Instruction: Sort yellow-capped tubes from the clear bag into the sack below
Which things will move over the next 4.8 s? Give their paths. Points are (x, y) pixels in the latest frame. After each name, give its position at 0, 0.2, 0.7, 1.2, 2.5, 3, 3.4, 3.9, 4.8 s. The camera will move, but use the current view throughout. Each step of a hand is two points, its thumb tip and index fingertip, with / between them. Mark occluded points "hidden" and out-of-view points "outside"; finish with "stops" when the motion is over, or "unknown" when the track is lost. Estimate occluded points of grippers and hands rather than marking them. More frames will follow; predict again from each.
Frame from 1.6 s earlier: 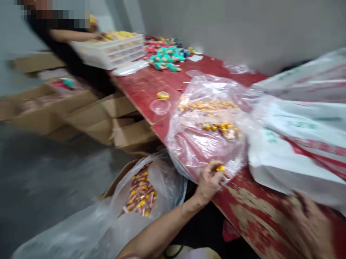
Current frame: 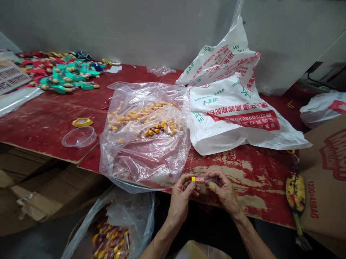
yellow cap with red insert: (197, 179) (199, 181) (200, 182) hidden (221, 158) stops
clear plastic tube: (211, 180) (207, 184) (206, 186) hidden (225, 163) stops
yellow cap with red insert: hidden hidden hidden hidden (156, 155) (192, 170) (199, 178) (201, 166) (207, 160)
clear plastic tube: hidden hidden hidden hidden hidden (214, 163) (206, 183) (205, 171) (212, 165)
left hand: (197, 181)/(194, 176) (198, 181)/(197, 174) (199, 187)/(202, 175) (170, 164)/(175, 162) (158, 157)/(156, 155) (188, 172)/(187, 169) (196, 178)/(196, 174) (172, 157)/(176, 156) (151, 145)/(150, 147)
right hand: (208, 182)/(210, 178) (203, 186)/(202, 178) (201, 186)/(197, 179) (227, 175)/(226, 180) (223, 125)/(222, 126) (214, 166)/(217, 159) (201, 180)/(196, 176) (204, 169)/(201, 164) unknown

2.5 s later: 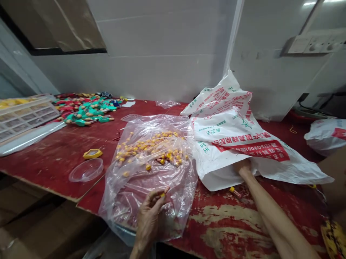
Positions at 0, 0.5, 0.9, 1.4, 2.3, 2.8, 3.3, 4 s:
yellow cap with red insert: (164, 193) (204, 213) (212, 223) (214, 205) (219, 197) stops
clear plastic tube: hidden (227, 202) (221, 230) (219, 211) (224, 203) stops
yellow cap with red insert: hidden hidden hidden hidden (158, 180) (181, 210) (198, 214) (211, 222)
clear plastic tube: hidden hidden hidden hidden hidden hidden (239, 177) (234, 215)
left hand: (166, 195)/(163, 192) (200, 216)/(198, 211) (210, 225)/(209, 218) (180, 194)/(185, 192) (159, 180)/(157, 182) (182, 212)/(178, 205) (200, 218)/(194, 211) (212, 227)/(207, 218)
right hand: (230, 154)/(230, 155) (229, 208)/(230, 197) (215, 228)/(209, 220) (216, 210)/(213, 203) unknown

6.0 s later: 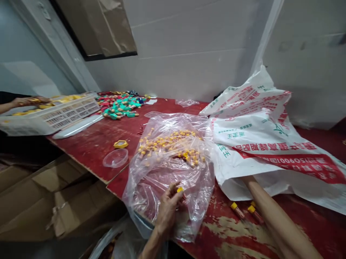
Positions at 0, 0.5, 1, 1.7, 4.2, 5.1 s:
yellow cap with red insert: (181, 190) (190, 202) (201, 216) (228, 232) (270, 200) (270, 200)
clear plastic tube: hidden hidden hidden (242, 239) hidden (285, 214)
yellow cap with red insert: hidden hidden hidden hidden (201, 202) (234, 232)

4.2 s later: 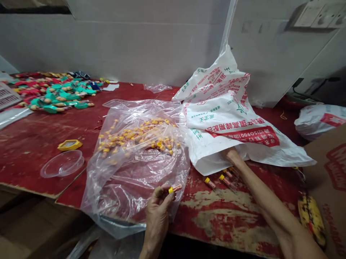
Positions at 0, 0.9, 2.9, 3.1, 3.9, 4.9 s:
yellow cap with red insert: (175, 189) (205, 206) hidden hidden hidden hidden
yellow cap with red insert: hidden hidden (158, 191) (165, 190) (205, 209) (204, 187)
clear plastic tube: hidden hidden hidden hidden (217, 209) (209, 194)
left hand: (173, 192)/(168, 188) (203, 212)/(203, 201) (154, 191)/(152, 190) (163, 193)/(160, 190) (206, 215)/(202, 207) (157, 156)/(157, 157)
right hand: (217, 143)/(218, 143) (208, 210)/(203, 203) unknown

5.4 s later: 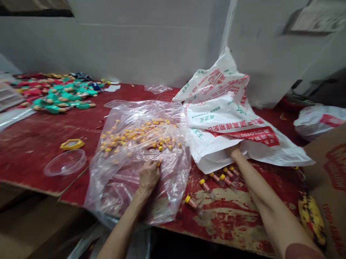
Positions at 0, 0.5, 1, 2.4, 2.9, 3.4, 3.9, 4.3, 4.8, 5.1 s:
yellow cap with red insert: (159, 163) (164, 177) (200, 211) hidden hidden hidden hidden hidden hidden hidden
clear plastic tube: hidden (225, 177) (209, 217) hidden hidden hidden hidden hidden hidden hidden
yellow cap with red insert: hidden hidden hidden (151, 157) (148, 187) (170, 200) (203, 208) (208, 213) (208, 214) (227, 193)
clear plastic tube: hidden hidden hidden hidden hidden hidden (221, 210) (231, 211) (216, 218) (235, 198)
left hand: (157, 164)/(160, 164) (168, 179)/(166, 176) (196, 214)/(198, 203) (153, 157)/(152, 155) (147, 186)/(147, 184) (171, 203)/(168, 196) (200, 211)/(200, 206) (207, 218)/(201, 209) (208, 223)/(205, 206) (183, 187)/(188, 184)
right hand: (218, 141)/(220, 138) (223, 177)/(225, 172) (201, 218)/(197, 207) unknown

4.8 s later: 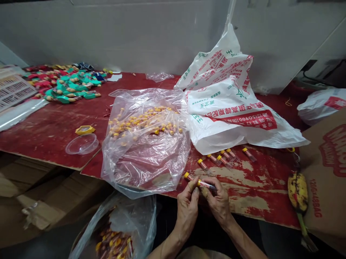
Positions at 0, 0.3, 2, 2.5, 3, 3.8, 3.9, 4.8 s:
yellow cap with red insert: (203, 184) (221, 169) hidden hidden hidden hidden hidden hidden
clear plastic tube: (209, 187) (228, 173) hidden hidden hidden hidden hidden hidden
yellow cap with red insert: hidden hidden hidden hidden (192, 174) (210, 186) (212, 188) hidden
left hand: (202, 190)/(200, 179) (182, 163)/(187, 161) unknown
right hand: (203, 188)/(203, 183) (226, 173)/(225, 168) unknown

